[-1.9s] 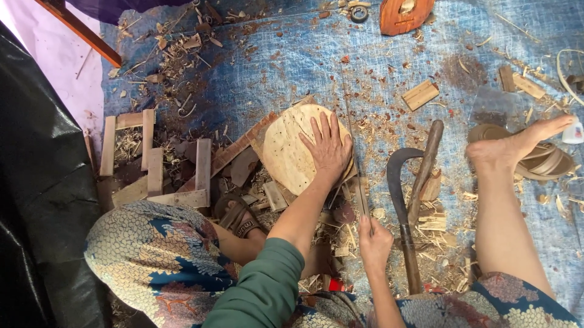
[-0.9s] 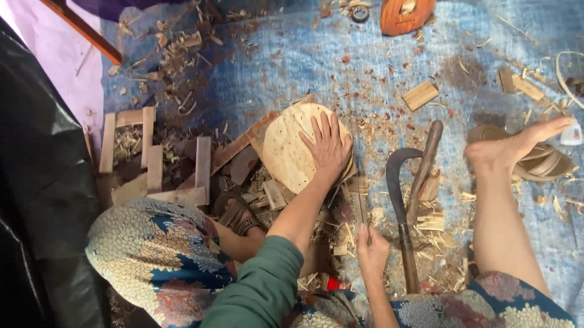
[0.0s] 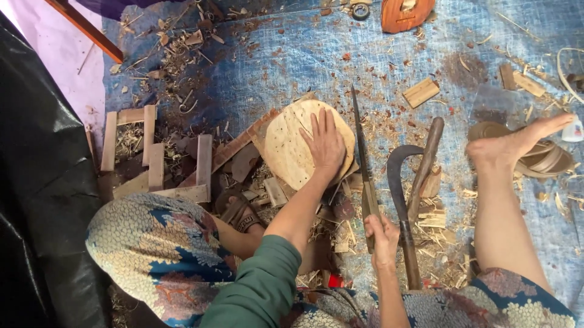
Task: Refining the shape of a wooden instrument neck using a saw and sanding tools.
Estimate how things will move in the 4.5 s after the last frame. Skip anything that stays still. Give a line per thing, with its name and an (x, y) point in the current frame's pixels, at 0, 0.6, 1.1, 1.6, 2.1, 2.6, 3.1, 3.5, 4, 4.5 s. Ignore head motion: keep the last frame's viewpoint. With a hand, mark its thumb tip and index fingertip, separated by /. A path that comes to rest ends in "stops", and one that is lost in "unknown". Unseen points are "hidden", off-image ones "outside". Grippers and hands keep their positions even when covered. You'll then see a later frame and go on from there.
left hand: (336, 133)/(330, 111) (308, 145)/(308, 134) (329, 172)/(327, 152) (335, 163)/(331, 142) (333, 142)/(331, 144) (332, 142)/(330, 144) (332, 142)/(332, 143) (328, 149)/(322, 130) stops
right hand: (371, 216)/(367, 223) (373, 216)/(366, 211) (374, 213)/(364, 211) (374, 212)/(363, 211) (373, 211)/(362, 214) (354, 207)/(351, 215) (377, 204)/(375, 210) (417, 201)/(429, 200) (351, 218)/(368, 216) (366, 217)/(370, 218)

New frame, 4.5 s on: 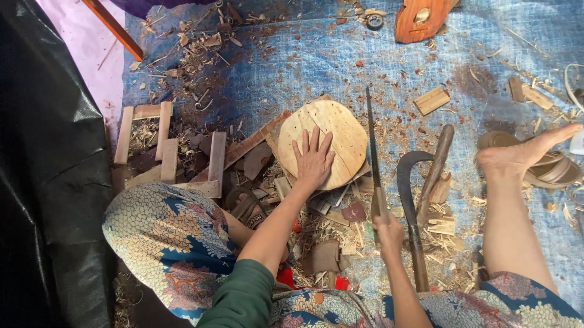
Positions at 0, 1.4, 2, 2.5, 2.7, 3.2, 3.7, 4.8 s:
hand saw with wooden handle: (376, 171) (370, 159) (370, 164) (371, 172) (371, 157) (370, 153) (369, 163) (369, 162)
left hand: (334, 152)/(331, 134) (357, 138)/(345, 117) (356, 138)/(344, 118) (356, 139)/(344, 119) (356, 139)/(344, 119) (356, 140)/(344, 120) (356, 141)/(344, 122) (357, 141)/(349, 124)
right hand: (372, 219)/(376, 220) (366, 216)/(362, 230) (368, 227)/(364, 242) (368, 237)/(364, 248) (368, 218)/(364, 233) (366, 213)/(365, 224) (364, 227)/(361, 238) (366, 218)/(364, 237)

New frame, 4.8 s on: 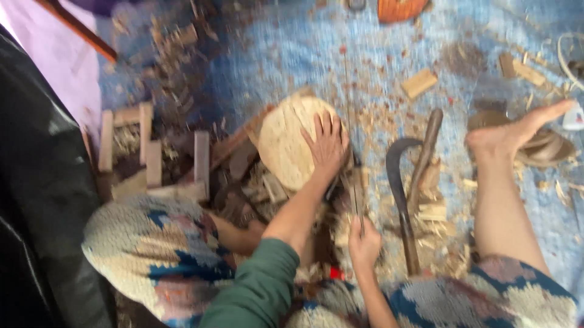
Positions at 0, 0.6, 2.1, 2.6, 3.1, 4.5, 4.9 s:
hand saw with wooden handle: (354, 166) (359, 158) (422, 172) (394, 172) (390, 175) (384, 179) (417, 167)
round wooden disc: (301, 143) (306, 151) (303, 146) (307, 144) (310, 146) (216, 114) (220, 130)
left hand: (347, 135)/(337, 118) (348, 138)/(338, 120) (347, 130)/(340, 123) (269, 132)/(258, 124) (272, 137)/(273, 135) (222, 139)/(213, 134) (242, 132)/(223, 135)
right hand: (359, 216)/(358, 235) (363, 205)/(361, 219) (414, 225)/(406, 235) (396, 218)/(387, 229) (394, 217)/(386, 228) (386, 221)/(380, 230) (406, 226)/(395, 235)

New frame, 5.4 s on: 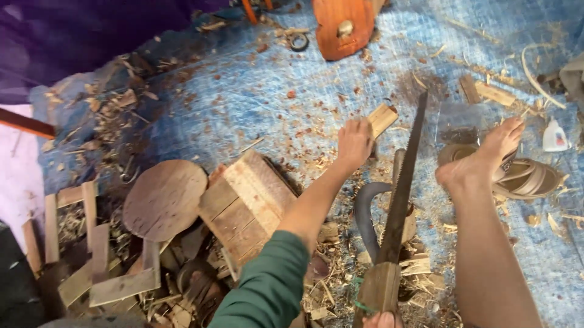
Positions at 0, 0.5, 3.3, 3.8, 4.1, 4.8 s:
hand saw with wooden handle: (395, 232) (375, 228) hidden hidden hidden (342, 217)
small rectangular wood block: (378, 121) (372, 129) (355, 159) stops
square slatted wooden panel: (89, 287) (89, 287) (113, 290) (120, 287) (105, 290) outside
left hand: (368, 137)/(364, 120) (364, 142)/(365, 122) outside (113, 310)/outside (86, 316)/(101, 313) outside
right hand: (523, 122)/(518, 132) (524, 103)/(520, 115) unknown

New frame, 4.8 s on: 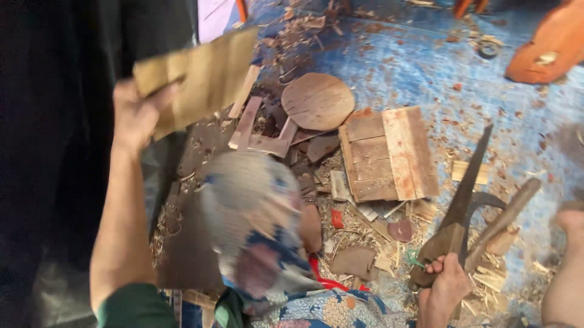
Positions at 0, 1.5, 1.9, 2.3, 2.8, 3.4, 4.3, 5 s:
hand saw with wooden handle: (458, 211) (466, 187) (496, 200) (470, 207) (483, 212) (480, 214) (472, 214) (463, 210)
square slatted wooden panel: (196, 82) (389, 167) (387, 172) (391, 170) (401, 152) (441, 168) (515, 145) (417, 168)
left hand: (176, 90)/(172, 77) (343, 179)/(335, 177) (343, 187)/(325, 189) (345, 181)/(322, 182) (344, 145)/(337, 136) (370, 122)/(373, 118) (454, 121)/(471, 119) (390, 215)/(384, 212)
right hand: (448, 256)/(442, 258) (439, 210)/(430, 216) (452, 226)/(443, 223) (447, 248)/(437, 250) (460, 255)/(450, 256) (460, 256)/(450, 256) (450, 255)/(446, 255) (448, 248)/(440, 251)

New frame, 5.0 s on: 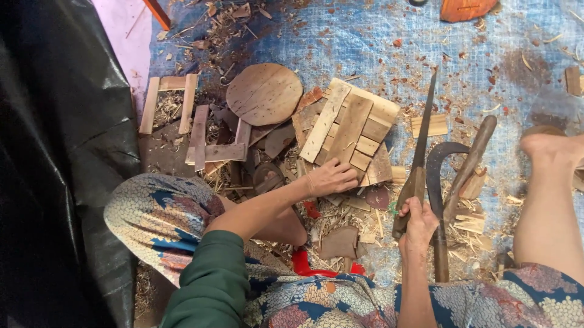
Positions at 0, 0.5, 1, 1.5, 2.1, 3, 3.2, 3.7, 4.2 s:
hand saw with wooden handle: (420, 157) (418, 157) (405, 151) (401, 149) (400, 147) (400, 145) (401, 145) (411, 146) (433, 153)
square slatted wooden panel: (350, 130) (352, 133) (351, 130) (347, 132) (265, 89) (184, 133) stops
long thin wooden strip: (260, 132) (260, 132) (260, 132) (260, 132) (258, 133) (256, 133) (247, 132) (251, 87) (298, 136)
left hand: (356, 182)/(350, 180) (329, 141)/(329, 139) (349, 177)/(336, 147) (337, 173)/(330, 146) (264, 116)/(252, 93) (223, 146)/(217, 147) (177, 165)/(181, 165) (271, 104)/(258, 81) (377, 142)/(380, 129)
right hand: (415, 197)/(409, 201) (412, 197)/(405, 202) (391, 190)/(386, 201) (382, 192)/(386, 200) (377, 191)/(382, 202) (378, 196)/(383, 207) (381, 194)/(385, 205) (394, 190)/(399, 199) (420, 199)/(416, 213)

